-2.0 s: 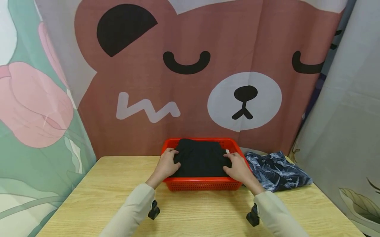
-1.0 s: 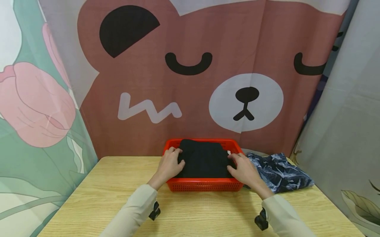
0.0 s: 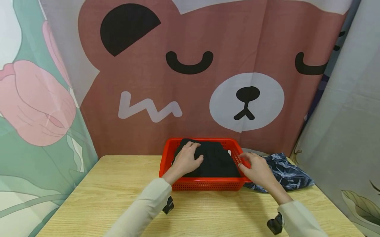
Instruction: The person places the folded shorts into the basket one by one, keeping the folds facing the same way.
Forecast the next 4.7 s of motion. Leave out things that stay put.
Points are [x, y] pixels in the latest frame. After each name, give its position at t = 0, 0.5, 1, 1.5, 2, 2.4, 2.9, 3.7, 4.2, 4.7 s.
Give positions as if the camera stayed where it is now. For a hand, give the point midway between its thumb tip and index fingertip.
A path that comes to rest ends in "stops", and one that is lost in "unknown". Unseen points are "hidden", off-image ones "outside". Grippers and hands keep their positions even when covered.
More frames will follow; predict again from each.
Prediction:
left hand: [203, 151] [213, 151] [226, 152] [232, 151] [236, 155] [243, 159] [250, 164] [254, 169] stops
right hand: [241, 161] [249, 160] [255, 161] [260, 167] [263, 176] [260, 180] [256, 185] stops

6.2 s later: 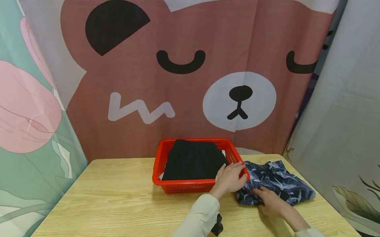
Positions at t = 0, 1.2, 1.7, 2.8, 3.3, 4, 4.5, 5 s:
dark blue patterned shorts: [273, 183] [276, 194] [278, 203] hidden hidden [278, 210] stops
right hand: [256, 201] [259, 217] [260, 224] unknown

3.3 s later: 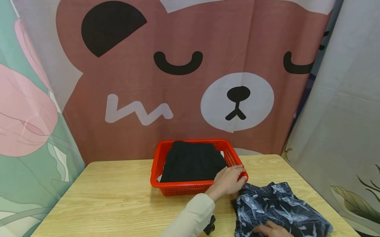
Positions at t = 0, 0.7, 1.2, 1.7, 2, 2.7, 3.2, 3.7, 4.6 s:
left hand: [248, 174] [246, 173] [242, 173] [237, 175] [234, 177] [234, 186] [236, 195] [238, 203] [243, 206]

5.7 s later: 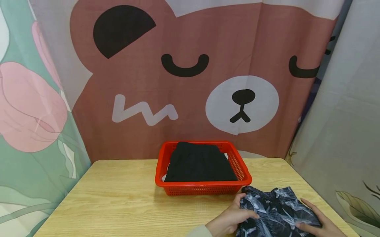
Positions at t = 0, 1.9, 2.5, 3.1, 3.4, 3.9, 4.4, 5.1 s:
dark blue patterned shorts: [279, 215] [280, 215] [285, 213] [283, 205] [275, 200] [265, 195] [254, 187] [238, 182]
left hand: [254, 207] [259, 212] [266, 210] [262, 198] [253, 192] [242, 186] [231, 180] [218, 175]
right hand: [300, 208] [314, 215] [309, 211] [312, 203] [303, 196] [291, 189] [278, 182] [261, 176]

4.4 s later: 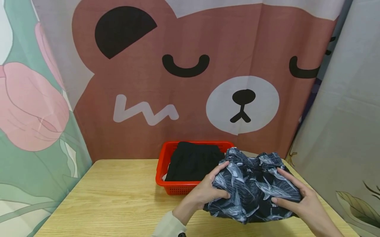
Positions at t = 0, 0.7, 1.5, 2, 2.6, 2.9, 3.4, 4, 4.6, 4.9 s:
dark blue patterned shorts: [253, 186] [237, 181] [220, 178] [213, 172] [207, 165] [205, 163] [204, 160] [202, 159] stops
left hand: [231, 180] [217, 175] [202, 172] [194, 166] [187, 158] [185, 155] [185, 152] [184, 152] [183, 155] [182, 156]
right hand: [277, 182] [261, 176] [245, 172] [237, 168] [230, 162] [227, 159] [225, 155] [222, 156] stops

